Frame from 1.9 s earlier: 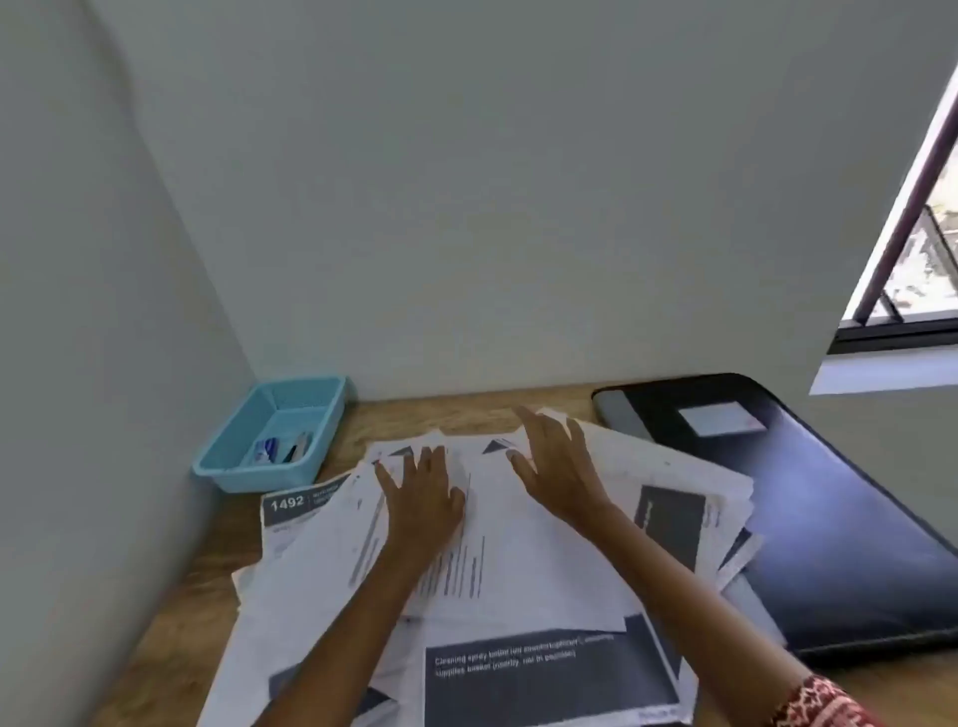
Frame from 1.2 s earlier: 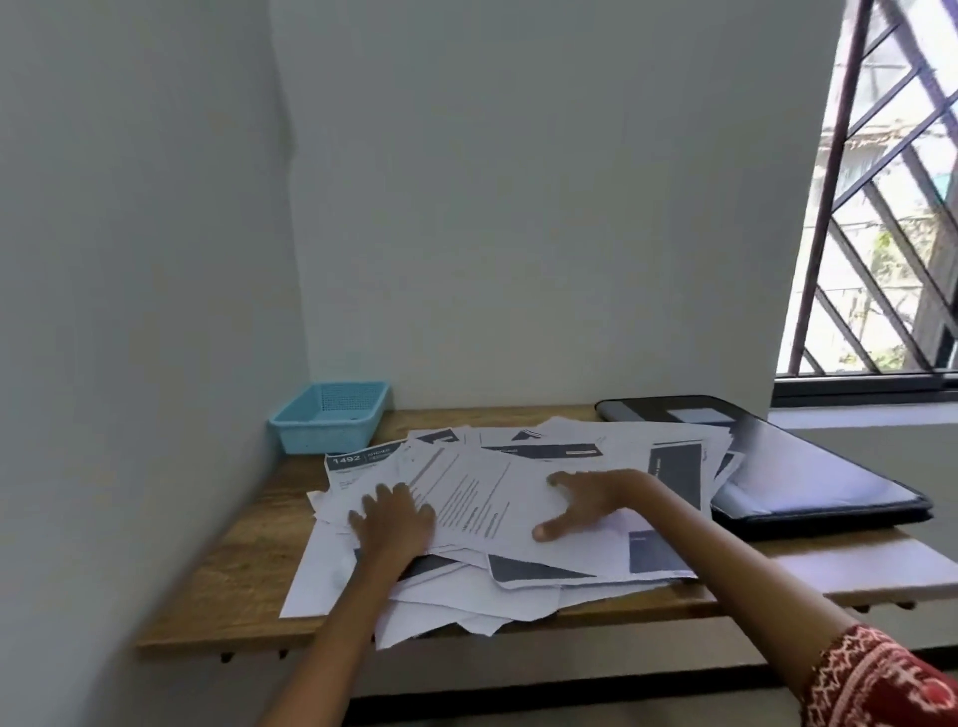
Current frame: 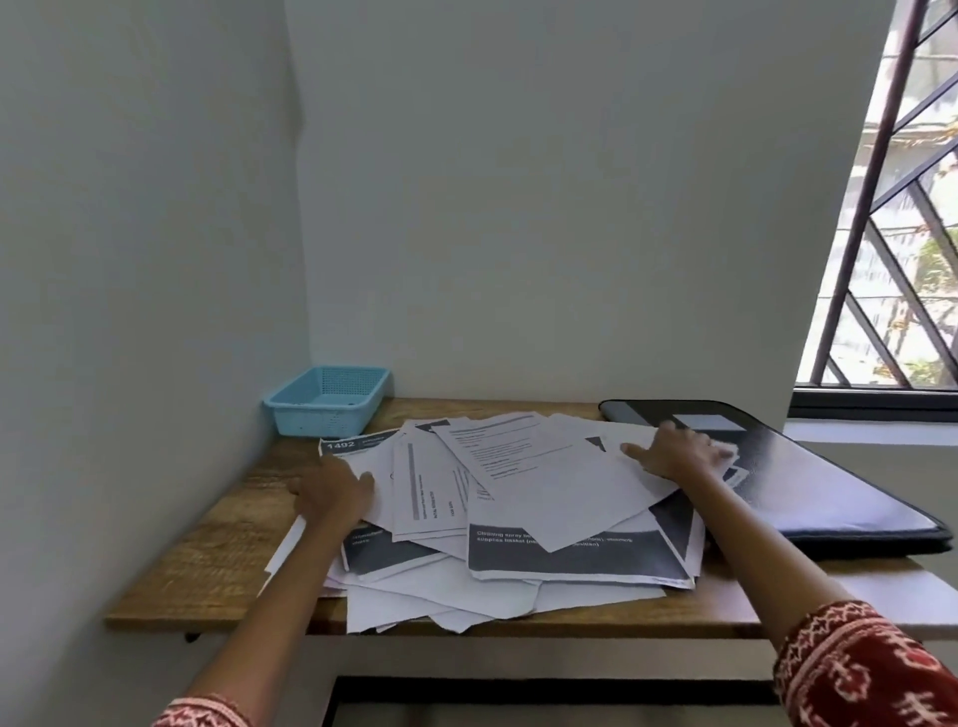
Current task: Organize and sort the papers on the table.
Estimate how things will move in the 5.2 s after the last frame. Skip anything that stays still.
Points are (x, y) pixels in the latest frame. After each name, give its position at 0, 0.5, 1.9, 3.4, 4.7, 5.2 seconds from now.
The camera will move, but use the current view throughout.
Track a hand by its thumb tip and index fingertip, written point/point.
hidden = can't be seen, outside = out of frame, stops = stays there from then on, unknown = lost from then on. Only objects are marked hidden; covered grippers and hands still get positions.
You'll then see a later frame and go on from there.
printed sheets with dark bands, headed 1492: (356, 448) (410, 434) (435, 430) (327, 379) (275, 538) (263, 532)
white sheet with printed text: (431, 483) (456, 466) (475, 432) hidden (463, 444) (463, 439)
loose pile of printed papers: (509, 517) (532, 511) (552, 504) (561, 503) stops
left hand: (368, 472)/(325, 466) (446, 468)/(390, 432) (423, 437)/(433, 426) (202, 337)/(217, 318) (338, 507)/(293, 486) (423, 463)/(422, 451)
right hand: (622, 447)/(669, 436) (649, 462)/(669, 439) (422, 489)/(429, 457) (419, 405)/(414, 404) (481, 476)/(490, 457) (479, 465)/(493, 451)

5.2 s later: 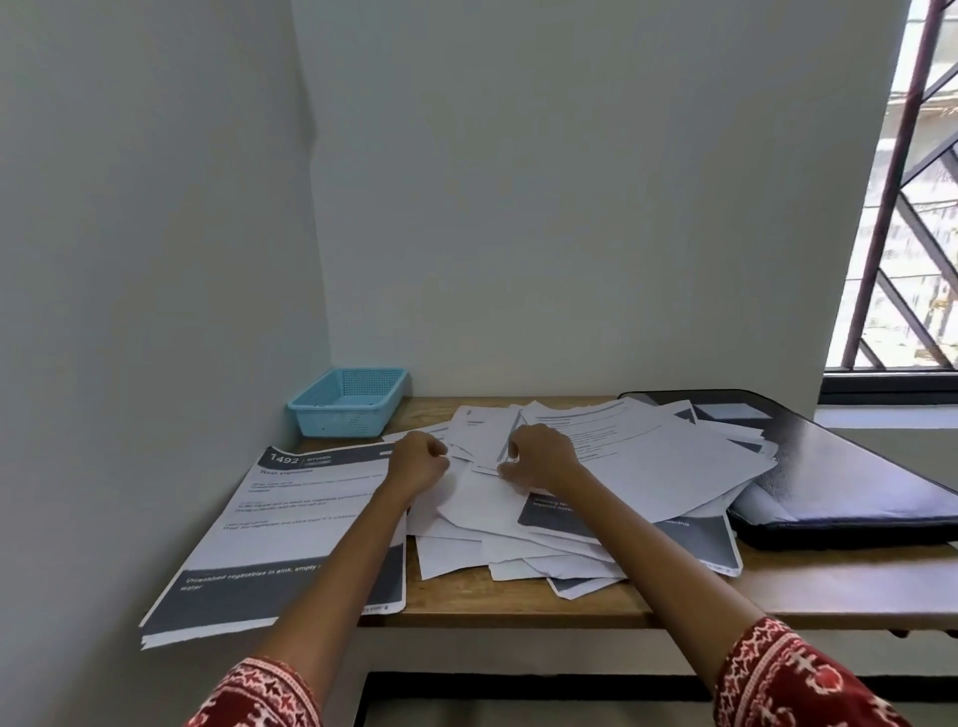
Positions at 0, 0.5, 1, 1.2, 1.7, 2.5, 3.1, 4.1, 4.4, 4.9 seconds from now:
white sheet with printed text: (482, 435) (498, 430) (505, 436) (506, 437) (515, 433) (489, 378) (507, 345) (573, 450) (577, 441) (567, 448)
left hand: (443, 459)/(442, 448) (500, 439)/(471, 440) (473, 437)/(465, 423) (487, 432)/(475, 438) (501, 441)/(487, 440) (421, 315)/(422, 316) (399, 212)/(375, 206) (483, 416)/(500, 417) (491, 423)/(504, 430) (502, 429)/(509, 425)
right hand: (499, 460)/(512, 446) (510, 451)/(520, 449) (533, 446)/(530, 444) (533, 447)/(530, 443) (534, 445)/(532, 444) (532, 435)/(535, 439) (536, 308)/(544, 309) (617, 401)/(623, 399) (630, 401)/(633, 402) (622, 411)/(625, 404)

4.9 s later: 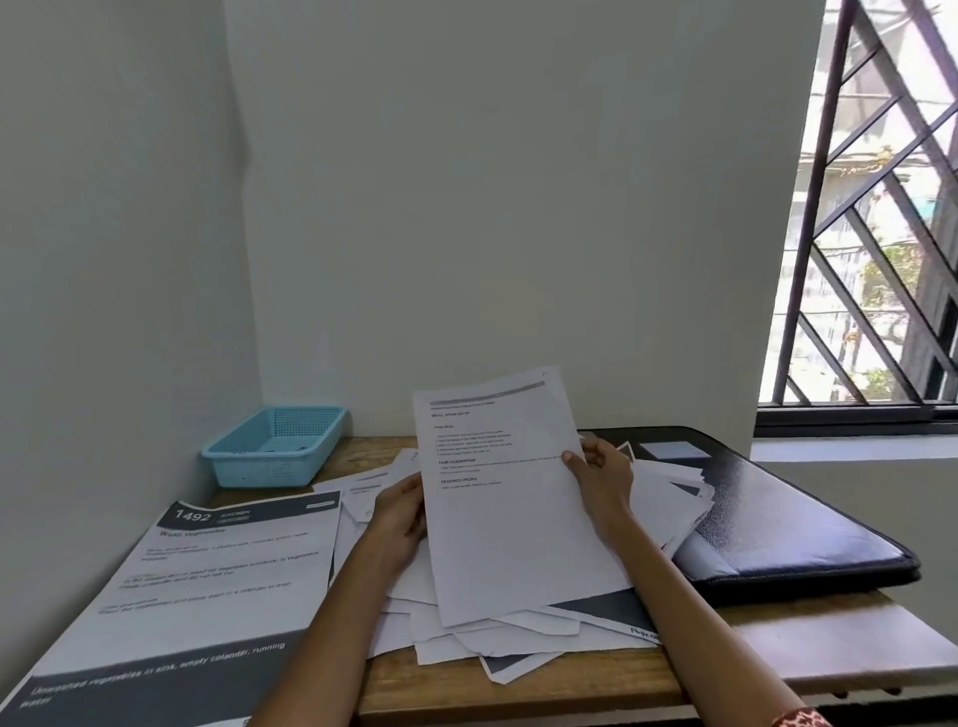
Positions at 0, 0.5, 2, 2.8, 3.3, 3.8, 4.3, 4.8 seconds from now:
white sheet with printed text: (509, 498) (514, 521) (376, 631) (331, 667) outside outside outside hidden
white sheet with printed text: hidden hidden (463, 573) (510, 523) (327, 619) (313, 685) (294, 684) (295, 659)
left hand: (440, 479)/(448, 474) (434, 496)/(416, 470) (279, 575)/(247, 518) (275, 604)/(228, 561) (232, 553)/(234, 596) (240, 554)/(226, 578) (240, 602)/(186, 570) (244, 593)/(195, 542)
right hand: (565, 456)/(568, 449) (564, 469)/(565, 467) (428, 522)/(431, 509) (546, 497)/(559, 490) (408, 521)/(430, 484) (405, 601)/(428, 528) (407, 525)/(418, 495) (429, 491)/(435, 510)

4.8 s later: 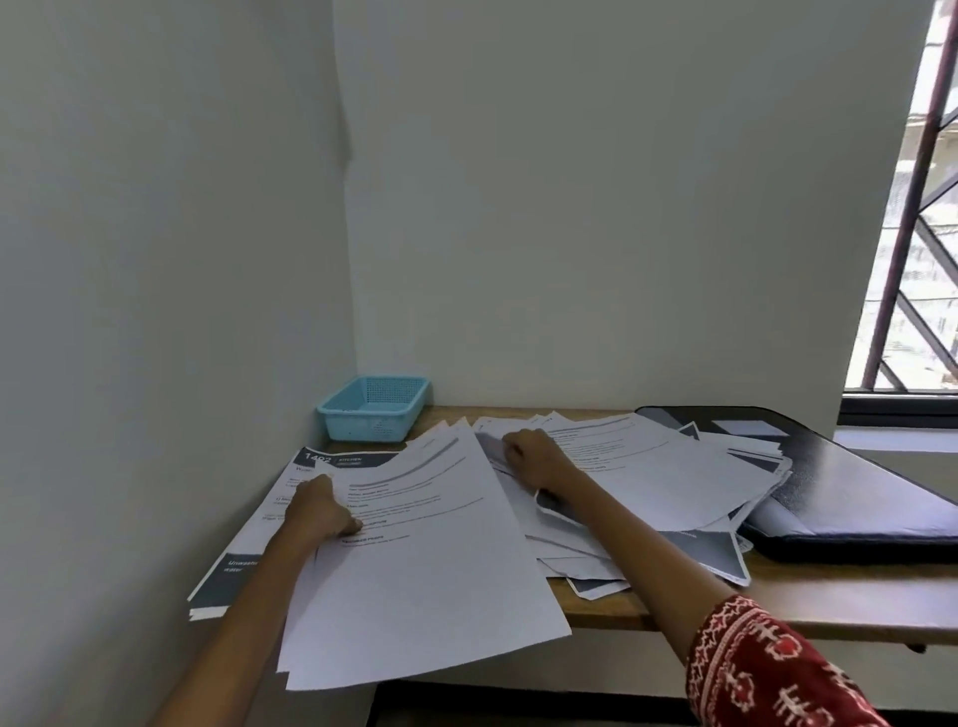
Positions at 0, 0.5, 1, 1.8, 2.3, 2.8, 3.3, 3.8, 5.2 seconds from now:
white sheet with printed text: (659, 469) (659, 469) (659, 469) (659, 469) (659, 469) (659, 469) (659, 469) (659, 469) (660, 417)
sheet with human figure drawing: hidden (517, 346) (464, 340) (828, 449) (835, 461) (796, 422) (899, 481) (840, 472) (865, 503)
loose pile of printed papers: (621, 510) (621, 510) (621, 510) (621, 510) (621, 510) (621, 510) (621, 510) (668, 501) (692, 574)
left hand: (364, 518)/(322, 477) (398, 485)/(361, 442) (449, 373)/(420, 339) (737, 479)/(710, 455) (717, 509)/(694, 472) (665, 477)/(636, 436) (719, 526)/(703, 472) (674, 479)/(672, 471) (580, 504)/(548, 478)
right hand: (512, 448)/(518, 464) (529, 329)/(522, 353) (472, 319)/(450, 319) (813, 447)/(814, 440) (839, 465)/(840, 456) (815, 416)/(807, 406) outside/(944, 491) (902, 482)/(912, 459) (750, 425)/(734, 426)

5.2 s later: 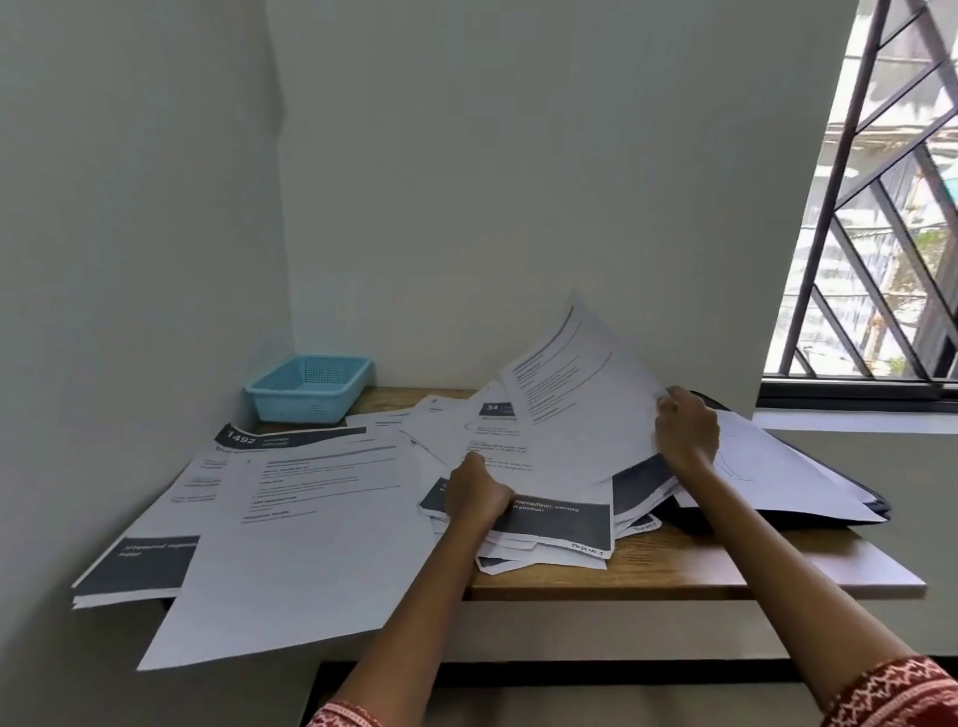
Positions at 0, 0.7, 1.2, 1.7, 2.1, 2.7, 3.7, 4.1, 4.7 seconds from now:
printed sheets with dark bands, headed 1492: (172, 517) (172, 517) (172, 517) (172, 517) (172, 517) (172, 517) (206, 481) (255, 311) (369, 416)
white sheet with printed text: (584, 397) (477, 461) (373, 547) (344, 542) stops
printed sheet with dark bands, headed 34: (524, 487) (536, 478) (545, 471) (529, 466) (527, 470) (588, 341) (380, 532) (381, 528) (406, 537)
left hand: (512, 483)/(483, 459) (407, 448)/(401, 430) (394, 531)/(331, 499) (474, 510)/(440, 472) (470, 523)/(440, 485) (457, 496)/(428, 480) (158, 502)/(156, 493) (149, 300)/(145, 307) (307, 471)/(294, 467)
right hand: (674, 406)/(660, 407) (535, 441)/(540, 435) (429, 471)/(455, 434) (542, 481)/(602, 409) (592, 458)/(635, 394) (661, 357)/(665, 346) (444, 484)/(444, 472) (447, 481)/(449, 464) (469, 429)/(462, 426)

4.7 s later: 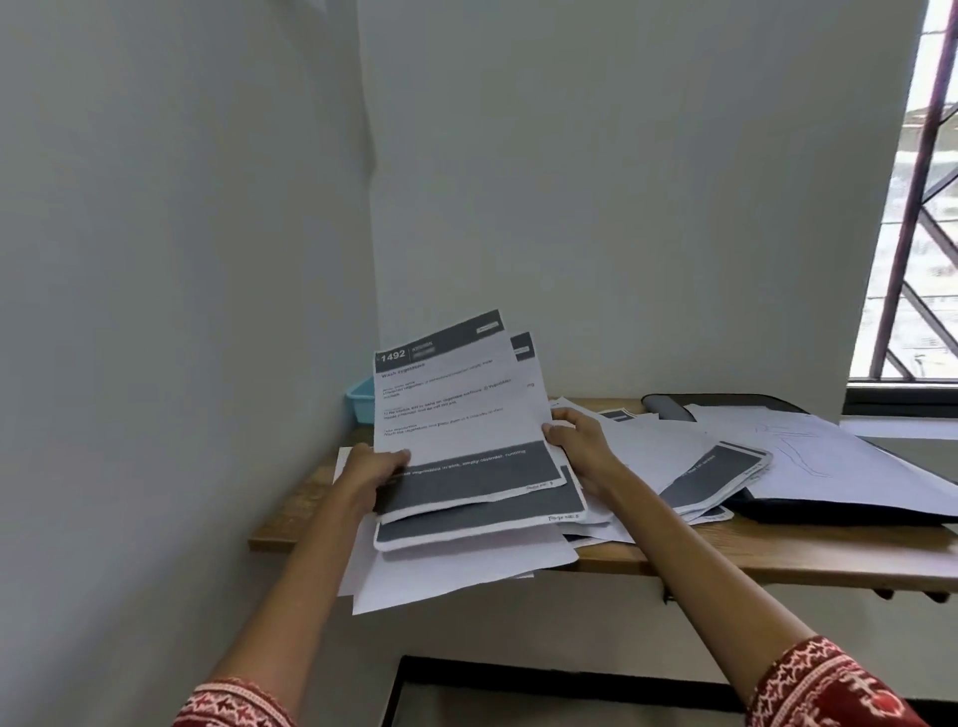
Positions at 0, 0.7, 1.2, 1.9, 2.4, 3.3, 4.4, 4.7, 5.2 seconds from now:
printed sheets with dark bands, headed 1492: (457, 412) (442, 374) (479, 389) (701, 362) (709, 368) (743, 385) (733, 383) stops
sheet with human figure drawing: (816, 456) (816, 456) (816, 456) (816, 456) (816, 456) (817, 453) (847, 469) stops
printed sheet with dark bands, headed 34: (494, 513) (448, 384) (483, 396) hidden hidden hidden hidden hidden hidden
sheet with human figure drawing: (644, 450) (644, 450) (644, 450) (644, 450) (644, 450) (644, 450) (595, 445) (596, 445) (615, 426)
left hand: (408, 458)/(396, 455) (394, 386)/(366, 368) (422, 417)/(417, 399) (616, 386)/(622, 374) (662, 412)/(672, 405) (702, 426)/(694, 421) (555, 457)/(533, 432) (562, 460)/(535, 431) (554, 446)/(532, 425)
right hand: (544, 424)/(538, 421) (488, 397)/(512, 374) (530, 415)/(542, 394) (735, 400)/(758, 386) (730, 393)/(753, 390) (896, 446)/(914, 428) (634, 451)/(661, 431) (640, 459)/(662, 440) (682, 418)/(672, 413)

